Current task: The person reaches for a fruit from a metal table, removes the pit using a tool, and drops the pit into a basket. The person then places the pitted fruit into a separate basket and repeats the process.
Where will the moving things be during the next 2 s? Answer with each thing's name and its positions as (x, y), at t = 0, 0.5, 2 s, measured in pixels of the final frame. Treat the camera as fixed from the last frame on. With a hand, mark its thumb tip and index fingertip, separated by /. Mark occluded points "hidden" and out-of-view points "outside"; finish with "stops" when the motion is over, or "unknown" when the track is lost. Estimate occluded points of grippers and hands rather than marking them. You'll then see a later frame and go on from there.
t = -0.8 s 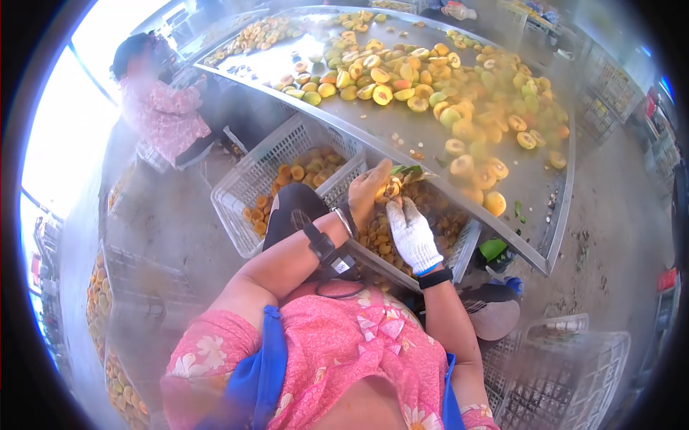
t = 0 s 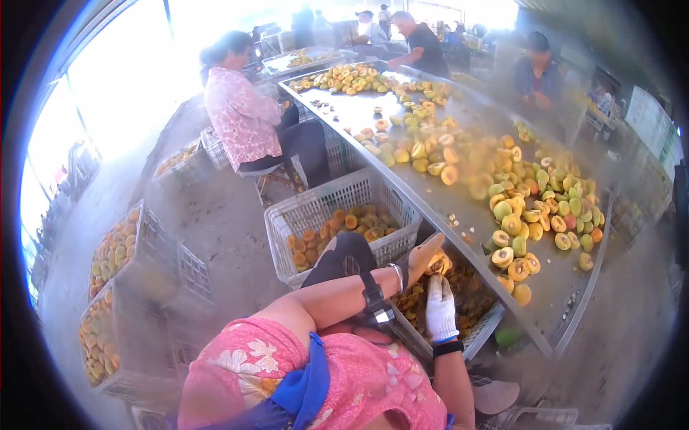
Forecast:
left hand: (438, 234)/(447, 259) (448, 242)/(448, 262) (458, 235)/(457, 258)

